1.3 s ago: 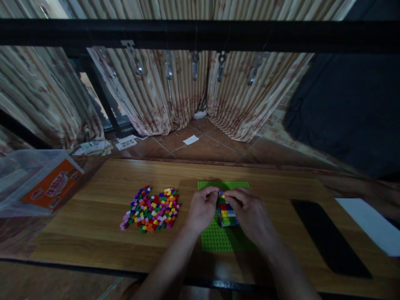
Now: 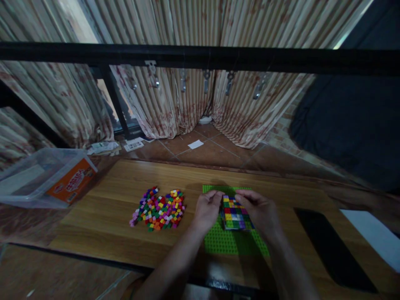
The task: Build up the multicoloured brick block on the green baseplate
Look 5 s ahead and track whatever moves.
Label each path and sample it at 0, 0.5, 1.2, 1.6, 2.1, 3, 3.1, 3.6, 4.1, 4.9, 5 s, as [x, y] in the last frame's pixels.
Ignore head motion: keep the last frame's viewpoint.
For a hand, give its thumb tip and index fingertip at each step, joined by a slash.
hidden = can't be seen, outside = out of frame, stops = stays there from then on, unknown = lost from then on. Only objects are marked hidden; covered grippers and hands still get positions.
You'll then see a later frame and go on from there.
left hand: [221, 193]/[228, 197] [229, 196]/[234, 203] [158, 173]/[164, 174] [160, 177]/[165, 175] [166, 178]/[170, 176] [222, 201]/[228, 188] [222, 201]/[229, 188] [227, 200]/[230, 189] [229, 201]/[231, 190] [181, 188]/[188, 183] [162, 194]/[170, 189]
right hand: [235, 196]/[235, 193] [244, 190]/[243, 190] [185, 210]/[180, 204] [178, 207]/[173, 207] [178, 203]/[178, 206] [234, 198]/[230, 197] [236, 198]/[229, 197] [236, 199]/[230, 199] [236, 199]/[229, 200] [235, 200]/[235, 199] [236, 199]/[235, 199]

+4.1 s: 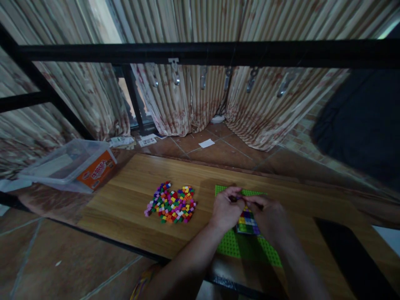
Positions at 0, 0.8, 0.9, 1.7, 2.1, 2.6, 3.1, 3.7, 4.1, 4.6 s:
red brick: hidden hidden hidden hidden [202, 190] [242, 202] [250, 200] hidden hidden hidden
left hand: [242, 201]/[244, 190] [194, 183]/[201, 179] [175, 188]/[183, 184] [172, 196]/[176, 195] [204, 192]/[201, 192] [245, 204]/[240, 199] [231, 192]/[235, 188] [249, 197]/[247, 191] [250, 198]/[246, 192] [217, 171]/[217, 175]
right hand: [250, 200]/[242, 200] [249, 201]/[248, 200] [249, 200]/[248, 200] [249, 198]/[246, 198] [250, 195]/[246, 191] [242, 209]/[237, 199] [254, 202]/[249, 198] [247, 203]/[242, 199] [247, 204]/[242, 199] [267, 192]/[262, 191]

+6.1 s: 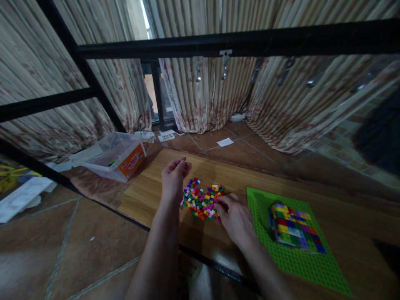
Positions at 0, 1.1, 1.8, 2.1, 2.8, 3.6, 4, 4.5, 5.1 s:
left hand: [187, 162]/[186, 160] [189, 162]/[187, 161] [259, 185]/[256, 182] [287, 196]/[287, 191] [292, 205]/[290, 194] [277, 189]/[274, 181] [213, 163]/[210, 162] [214, 162]/[211, 164] [243, 179]/[242, 176]
right hand: [218, 203]/[215, 203] [213, 203]/[209, 201] [305, 206]/[298, 202] [298, 207]/[290, 206] [300, 207]/[287, 204] [306, 200]/[302, 195] [230, 220]/[223, 217] [225, 218]/[220, 216] [306, 202]/[294, 197]

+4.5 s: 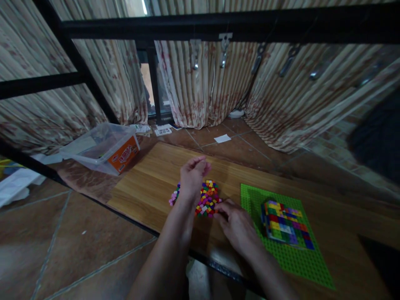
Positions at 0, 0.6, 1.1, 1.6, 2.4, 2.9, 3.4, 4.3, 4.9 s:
orange brick: hidden hidden hidden hidden hidden hidden hidden [311, 204] [290, 208]
white brick: hidden hidden hidden hidden hidden hidden hidden [289, 201] [275, 200]
left hand: [209, 157]/[205, 159] [238, 175]/[236, 172] [269, 194]/[273, 186] [285, 202]/[292, 196] [270, 187]/[271, 180] [206, 186]/[214, 182] [205, 181]/[210, 182] [294, 207]/[291, 194] [257, 197]/[263, 193]
right hand: [218, 214]/[213, 212] [299, 199]/[287, 194] [295, 205]/[283, 187] [294, 207]/[285, 187] [296, 206]/[293, 193] [300, 202]/[296, 195] [297, 200]/[292, 194] [317, 206]/[309, 202] [296, 210]/[285, 205]

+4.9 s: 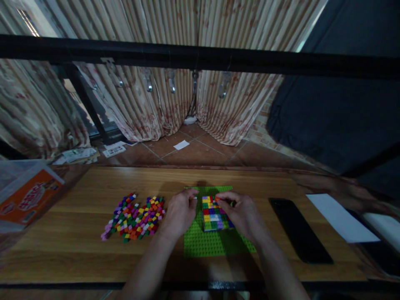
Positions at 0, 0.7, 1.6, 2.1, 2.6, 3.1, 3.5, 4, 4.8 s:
white brick: [202, 197] [199, 198] [199, 199] [200, 199] [207, 201] [210, 202] [195, 198] hidden hidden
left hand: [194, 199]/[200, 193] [197, 202]/[204, 196] [198, 203]/[205, 197] [197, 203]/[204, 198] [204, 203]/[215, 196] [208, 205]/[218, 196] [193, 200]/[199, 192] [197, 203]/[204, 197] [198, 204]/[207, 198]
right hand: [220, 199]/[214, 198] [218, 200]/[212, 200] [217, 203]/[215, 205] [219, 201]/[217, 203] [217, 201]/[216, 204] [217, 198]/[214, 197] [217, 200]/[212, 201] [215, 201]/[213, 196] [211, 198]/[211, 195]

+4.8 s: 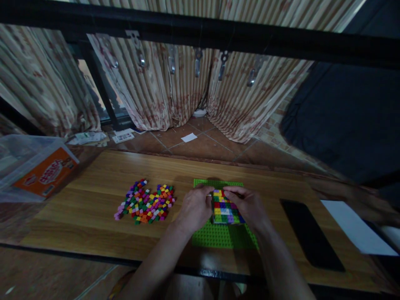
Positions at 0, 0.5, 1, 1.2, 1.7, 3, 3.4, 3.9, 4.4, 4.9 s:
white brick: hidden [208, 188] [222, 193] [228, 192] [229, 194] [229, 194] [224, 192] hidden hidden hidden
small yellow brick: hidden hidden hidden [223, 194] [207, 189] [207, 192] [209, 193] [208, 188] [226, 187] [232, 186]
left hand: [209, 197]/[218, 192] [207, 190]/[211, 178] [225, 197]/[223, 181] [225, 198]/[225, 183] [206, 191]/[210, 185] [206, 193]/[211, 188] [209, 195]/[215, 191] [207, 190]/[210, 183] [226, 190]/[226, 177] [230, 189]/[228, 174]
right hand: [223, 192]/[223, 189] [242, 183]/[238, 183] [225, 194]/[223, 194] [230, 193]/[227, 192] [228, 195]/[228, 195] [230, 193]/[226, 191] [227, 193]/[223, 192] [234, 189]/[229, 185] [230, 188]/[225, 188] [236, 188]/[232, 188]

